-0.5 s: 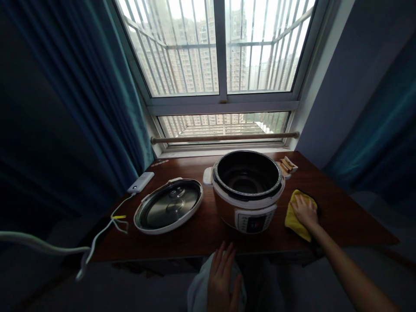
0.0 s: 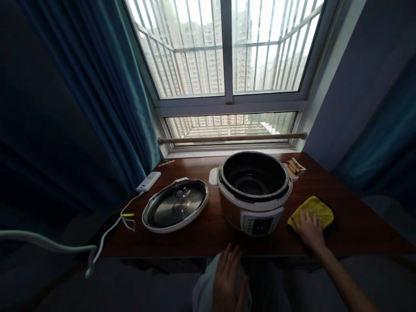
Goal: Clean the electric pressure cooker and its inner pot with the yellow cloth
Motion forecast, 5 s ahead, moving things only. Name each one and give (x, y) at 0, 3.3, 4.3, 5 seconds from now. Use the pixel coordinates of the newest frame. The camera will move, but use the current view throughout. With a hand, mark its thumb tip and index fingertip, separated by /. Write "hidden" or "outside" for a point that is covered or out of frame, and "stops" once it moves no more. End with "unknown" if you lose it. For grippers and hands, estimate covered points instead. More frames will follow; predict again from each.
white and brown pressure cooker lid: (176, 205) (177, 196) (254, 170) (253, 173)
yellow cloth: (311, 216) (312, 226) stops
left hand: (243, 277)/(242, 254) (154, 187)/(155, 183) (261, 152)/(254, 149) (263, 154)/(258, 149)
right hand: (296, 219)/(301, 211) (245, 275)/(229, 272) (292, 163)/(288, 153) (291, 164)/(286, 157)

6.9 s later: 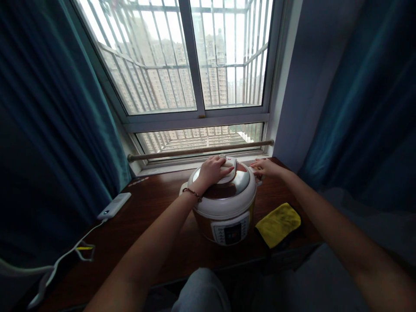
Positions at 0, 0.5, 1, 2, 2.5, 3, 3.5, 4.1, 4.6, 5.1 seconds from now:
white and brown pressure cooker lid: (222, 185) (223, 185) (223, 186) (222, 185) (222, 185) (222, 185) (223, 185) (222, 186) (225, 177) (228, 170)
electric pressure cooker body: (224, 211) (224, 211) (224, 211) (224, 211) (222, 212) (222, 212) (223, 212) (222, 212) (226, 201) (229, 191)
left hand: (233, 169)/(227, 164) (232, 168)/(226, 164) (235, 165)/(221, 164) (182, 168)/(187, 172) (188, 182)/(192, 185) (188, 182)/(192, 186) (188, 182)/(192, 186) (185, 182)/(190, 184) (190, 178)/(194, 181) (195, 173)/(198, 175)
right hand: (253, 175)/(248, 173) (253, 174)/(249, 169) (245, 165)/(242, 161) (259, 168)/(254, 169) (259, 168)/(253, 168) (257, 168)/(253, 168) (255, 167)/(251, 168) (257, 166)/(250, 169) (254, 157)/(248, 161) (253, 151)/(247, 155)

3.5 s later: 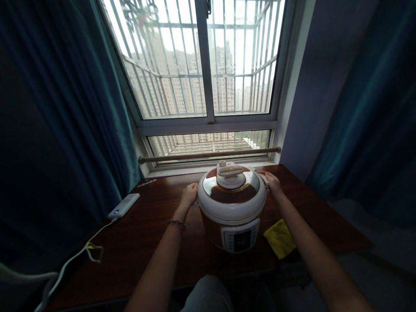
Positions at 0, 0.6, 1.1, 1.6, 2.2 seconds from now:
white and brown pressure cooker lid: (232, 190) (231, 191) (234, 182) (236, 175) (244, 176)
electric pressure cooker body: (232, 217) (231, 217) (235, 206) (237, 196) (244, 199)
left hand: (198, 185)/(201, 190) (195, 185)/(199, 187) (199, 182)/(203, 185) (204, 177)/(207, 179) (216, 164)/(217, 168)
right hand: (264, 173)/(259, 174) (266, 172)/(258, 174) (263, 163)/(256, 167) (261, 157)/(255, 161) (281, 170)/(275, 171)

